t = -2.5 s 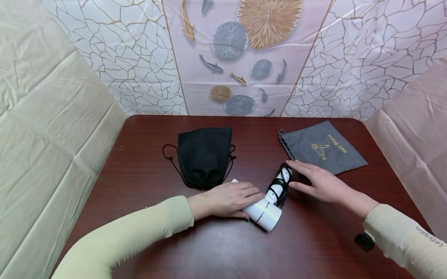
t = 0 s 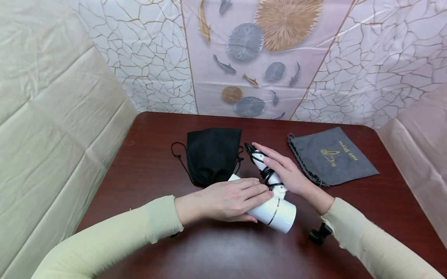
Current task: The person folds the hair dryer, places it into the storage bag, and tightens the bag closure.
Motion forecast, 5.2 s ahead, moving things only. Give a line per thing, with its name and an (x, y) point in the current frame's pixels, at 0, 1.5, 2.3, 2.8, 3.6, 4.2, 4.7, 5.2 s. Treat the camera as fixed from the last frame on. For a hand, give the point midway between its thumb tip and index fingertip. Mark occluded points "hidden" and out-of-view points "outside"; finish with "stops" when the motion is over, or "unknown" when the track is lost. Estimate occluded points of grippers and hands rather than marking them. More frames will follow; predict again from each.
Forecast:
white hair dryer with black cord: (268, 196) (271, 205) (252, 193) (256, 195) (259, 199) (261, 200) (260, 195) (258, 191)
left hand: (268, 207) (273, 215) (258, 201) (263, 202) (265, 207) (266, 208) (264, 198) (255, 192)
right hand: (264, 150) (254, 164) (277, 166) (278, 168) (285, 163) (294, 160) (299, 159) (308, 158)

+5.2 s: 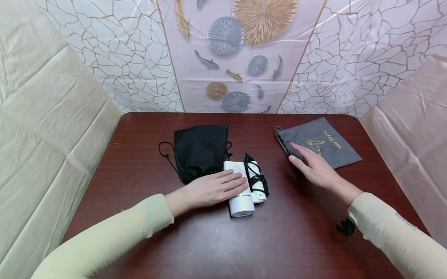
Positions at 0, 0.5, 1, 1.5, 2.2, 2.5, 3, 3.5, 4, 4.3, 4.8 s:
white hair dryer with black cord: (246, 186) (245, 186) (245, 186) (245, 186) (245, 185) (245, 183) (247, 178) stops
gray drawstring storage bag: (318, 145) (318, 145) (318, 145) (318, 146) (315, 144) (315, 145) (310, 146) (309, 147) (308, 147) (305, 149) (304, 149)
left hand: (243, 187) (230, 181) (234, 188) (237, 190) (243, 191) (243, 189) (246, 184) (248, 184) (250, 186) (249, 183) (245, 180)
right hand: (294, 150) (297, 147) (294, 149) (293, 152) (296, 153) (299, 149) (312, 134) (313, 128) (311, 131) (307, 135) (307, 136)

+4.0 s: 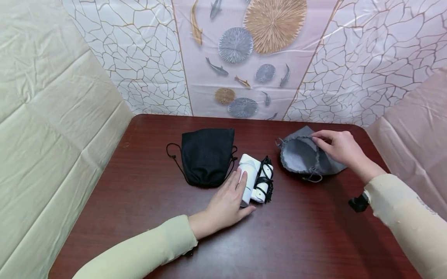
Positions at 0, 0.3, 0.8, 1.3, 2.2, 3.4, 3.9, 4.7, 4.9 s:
white hair dryer with black cord: (254, 181) (256, 180) (255, 182) (261, 180) (281, 181) (278, 171) (276, 168) (271, 166) (271, 166)
gray drawstring storage bag: (312, 153) (309, 154) (309, 155) (306, 155) (300, 157) (293, 157) (292, 155) (286, 157) (286, 154)
left hand: (255, 189) (253, 186) (249, 183) (252, 182) (271, 183) (271, 171) (270, 167) (265, 164) (266, 164)
right hand: (316, 138) (312, 141) (312, 143) (308, 145) (302, 151) (295, 160) (293, 163) (292, 166) (290, 165)

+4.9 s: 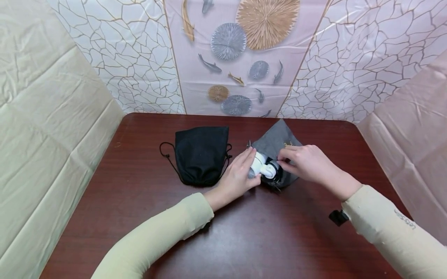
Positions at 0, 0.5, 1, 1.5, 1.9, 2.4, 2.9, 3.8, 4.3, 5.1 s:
white hair dryer with black cord: (266, 164) (264, 164) (263, 167) (256, 164) (257, 162) (258, 163) (257, 165) (258, 167) stops
left hand: (261, 162) (260, 163) (261, 169) (248, 164) (248, 164) (256, 162) (253, 162) (257, 163) (256, 163) (245, 164)
right hand: (284, 162) (281, 161) (276, 162) (276, 160) (274, 158) (270, 157) (270, 158) (268, 159) (274, 161) (293, 188)

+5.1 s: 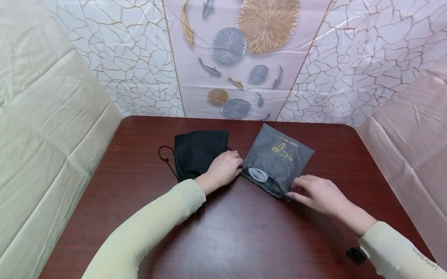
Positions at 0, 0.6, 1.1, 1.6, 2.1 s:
white hair dryer with black cord: (260, 173) (260, 173) (265, 167) (271, 164) hidden
left hand: (245, 168) (245, 170) (245, 159) (235, 153) (220, 161)
right hand: (293, 192) (287, 198) (308, 177) (336, 174) (349, 173)

